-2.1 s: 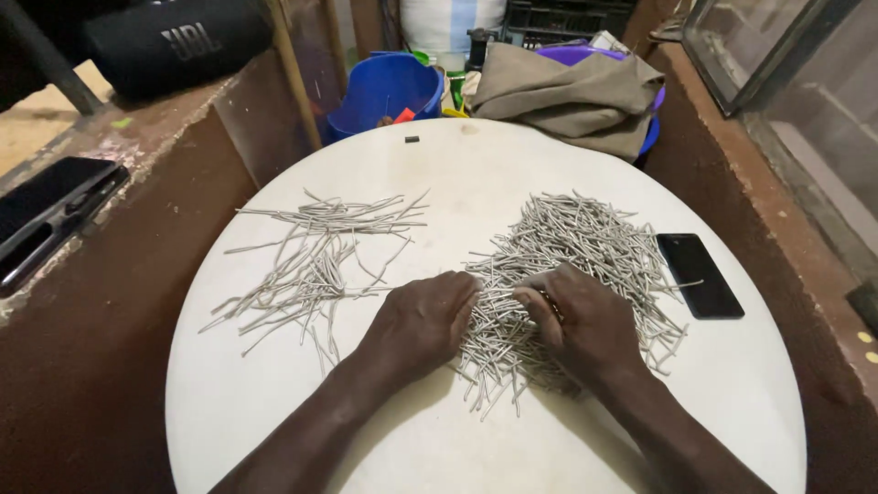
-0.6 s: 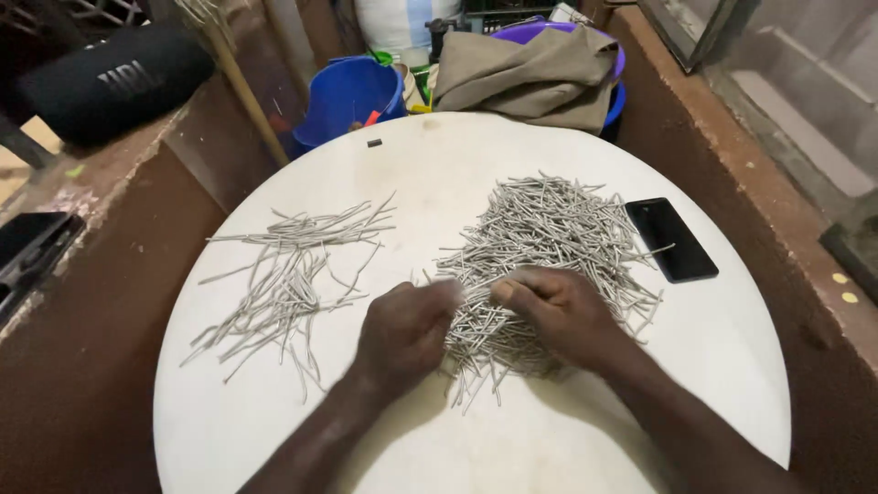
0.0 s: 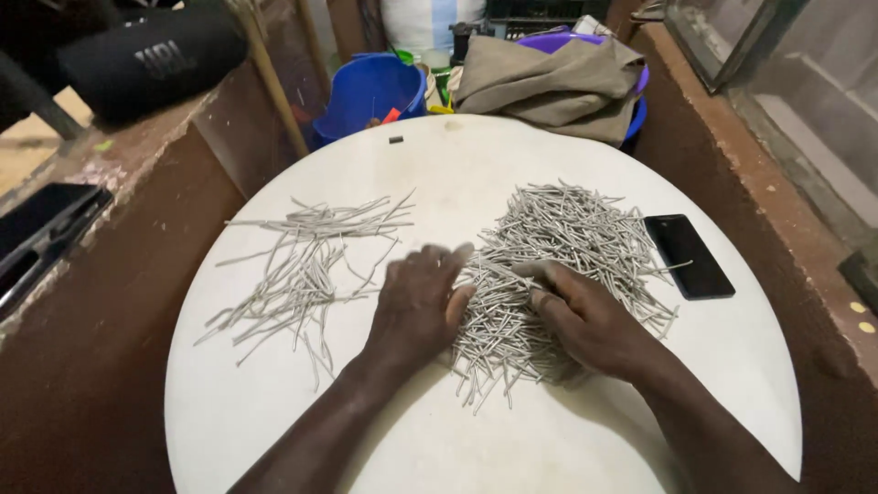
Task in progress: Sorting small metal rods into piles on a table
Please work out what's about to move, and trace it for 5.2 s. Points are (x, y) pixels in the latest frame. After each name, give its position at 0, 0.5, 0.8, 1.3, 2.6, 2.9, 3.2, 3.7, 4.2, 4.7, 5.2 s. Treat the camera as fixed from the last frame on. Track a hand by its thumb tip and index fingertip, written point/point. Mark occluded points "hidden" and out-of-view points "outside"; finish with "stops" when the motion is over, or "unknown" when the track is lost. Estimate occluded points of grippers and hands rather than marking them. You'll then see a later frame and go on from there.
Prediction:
short grey metal rod: (505, 279) (505, 297) (492, 291) (513, 302) (492, 286) (511, 347) (510, 340) (506, 317) hidden hidden hidden
left hand: (476, 288)/(468, 261) (474, 306)/(479, 320) (484, 287)/(486, 296) (477, 307)/(497, 309) (489, 297)/(492, 280) (469, 357)/(485, 360) (501, 348)/(511, 370) (498, 335)/(480, 345) (497, 300)/(496, 262) (484, 389)/(471, 296) (529, 343)/(500, 252)
right hand: (539, 293)/(514, 268) (522, 299)/(536, 323) (509, 287)/(497, 321) (526, 316)/(516, 308) (505, 302)/(490, 318) (524, 365)/(538, 370) (528, 343)/(532, 373) (533, 333)/(517, 337) (533, 264)/(527, 235) (600, 245)/(610, 233) (546, 284)/(548, 241)

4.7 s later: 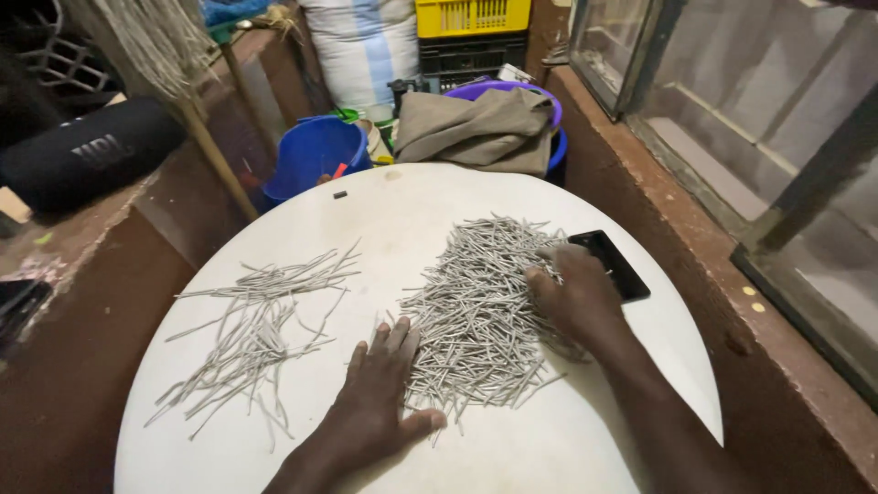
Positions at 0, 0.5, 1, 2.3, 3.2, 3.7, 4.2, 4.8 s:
heap of short metal rods: (487, 309) (494, 306) (482, 314) (479, 311) (483, 314) (468, 315) stops
left hand: (441, 421)/(419, 332) (468, 368)/(438, 288) (371, 333)/(379, 308) (399, 347)/(402, 326) (416, 370)/(405, 310) (367, 329)/(380, 322) (345, 321)/(355, 307) (302, 285)/(309, 286)
right hand: (528, 268)/(538, 255) (483, 311)/(481, 271) (587, 253)/(566, 236) (527, 275)/(522, 275) (540, 364)/(551, 353) (454, 254)/(458, 270) (439, 312)/(438, 312) (463, 277)/(460, 281)

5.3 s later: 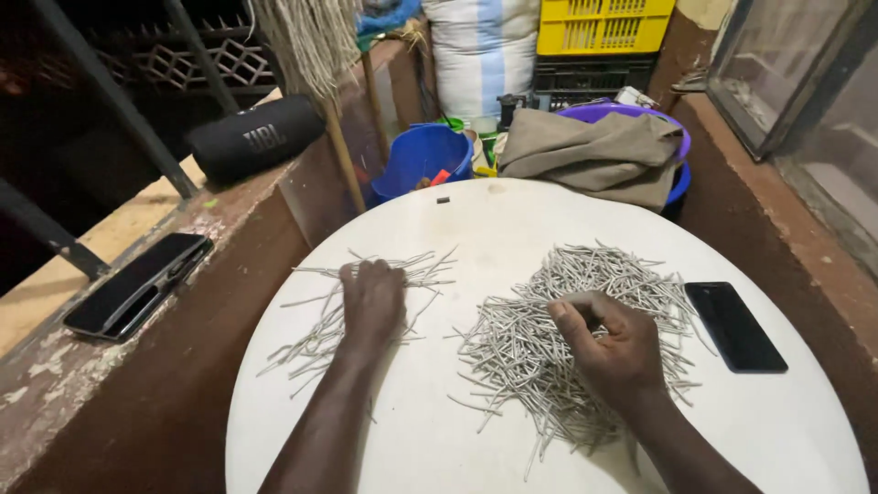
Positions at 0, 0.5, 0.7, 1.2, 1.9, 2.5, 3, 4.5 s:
long grey metal rod: hidden hidden (367, 269) (420, 286) (419, 301) (413, 421) (404, 409) (586, 247)
left hand: (388, 297)/(402, 290) (407, 258)/(416, 264) (384, 237)/(388, 232) (370, 264)/(371, 262) (416, 307)/(432, 298) (442, 333)/(452, 320) (392, 291)/(402, 275) (454, 334)/(468, 310)
right hand: (557, 307)/(555, 316) (556, 310)/(558, 324) (554, 310)/(555, 327) (556, 317)/(544, 299) (524, 384)/(542, 307) (581, 301)/(593, 293) (595, 272)/(606, 300) (614, 290)/(611, 297)

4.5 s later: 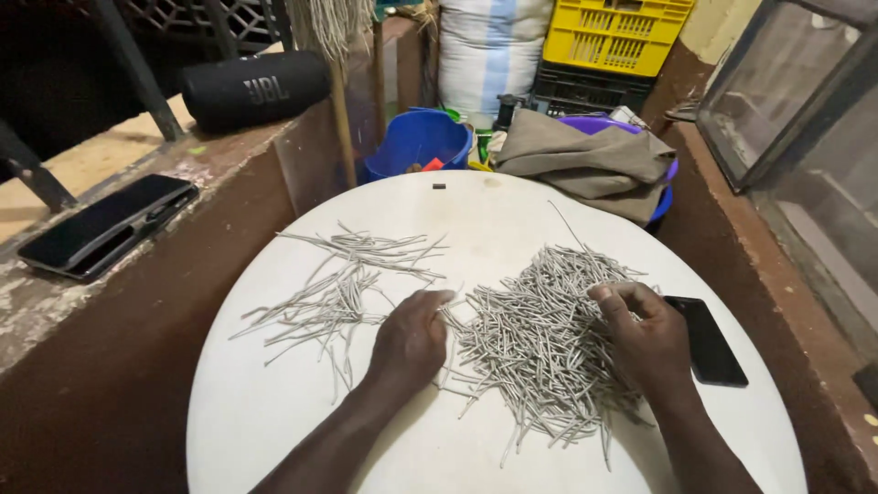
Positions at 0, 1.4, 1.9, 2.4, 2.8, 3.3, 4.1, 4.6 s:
long grey metal rod: (579, 247) (605, 239) (610, 240) (579, 245) (542, 263) (630, 232) (595, 236) (584, 236)
left hand: (438, 318)/(454, 295) (430, 304)/(439, 284) (434, 300)/(446, 275) (452, 301)/(451, 274) (478, 333)/(489, 317) (339, 255)/(346, 239) (455, 308)/(464, 310) (465, 315)/(475, 321)
right hand: (601, 292)/(597, 298) (619, 291)/(610, 297) (627, 290)/(617, 300) (606, 291)/(593, 296) (576, 316)/(563, 309) (630, 293)/(622, 282) (608, 299)/(599, 293) (600, 300)/(591, 295)

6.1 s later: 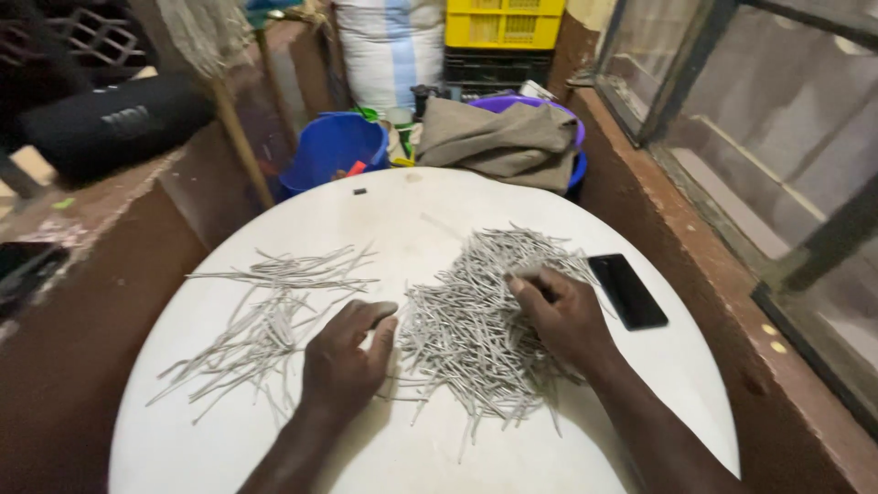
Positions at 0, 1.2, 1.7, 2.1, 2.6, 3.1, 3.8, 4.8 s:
long grey metal rod: (466, 244) (251, 245) (378, 263) (326, 280) (468, 296) (454, 318) (444, 326) (458, 324)
left hand: (389, 322)/(395, 311) (287, 295)/(304, 287) (376, 321)/(389, 321) (338, 297)/(356, 294) (390, 324)/(393, 321) (405, 332)/(411, 315) (417, 335)/(412, 336) (434, 342)/(440, 342)
right hand: (515, 285)/(506, 286) (642, 238)/(555, 249) (585, 288)/(498, 291) (662, 254)/(580, 229) (572, 262)/(557, 269) (512, 296)/(507, 301) (468, 334)/(479, 332) (478, 320)/(498, 342)

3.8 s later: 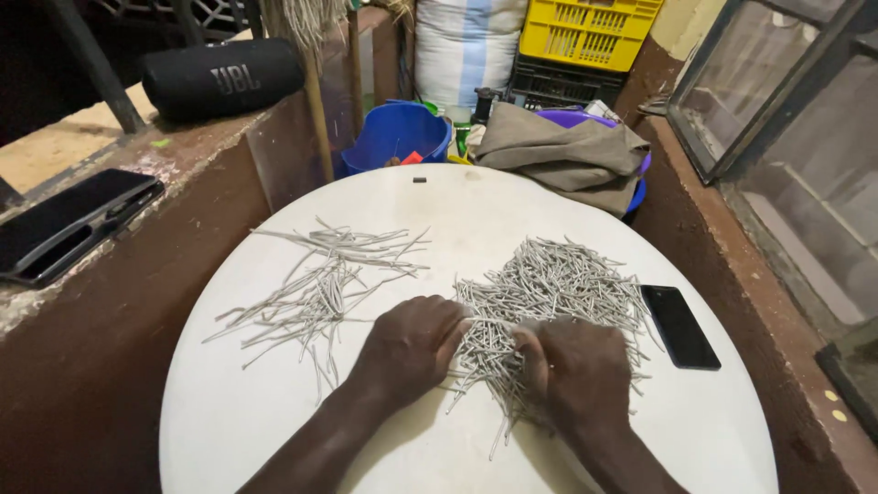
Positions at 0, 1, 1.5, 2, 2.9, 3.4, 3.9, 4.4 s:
long grey metal rod: (494, 322) (512, 322) (513, 327) (511, 332) (538, 314) (515, 318) (516, 356) (514, 381)
left hand: (467, 325)/(462, 326) (489, 335)/(492, 336) (481, 342)/(485, 346) (484, 347)/(483, 354) (502, 314)/(510, 270) (501, 320)/(502, 338) (480, 360)/(508, 364) (461, 388)/(496, 394)
right hand: (517, 334)/(524, 336) (533, 322)/(548, 349) (537, 332)/(540, 338) (533, 336)/(535, 342) (559, 324)/(557, 323) (529, 325)/(524, 319) (538, 366)/(521, 361) (529, 400)/(531, 396)

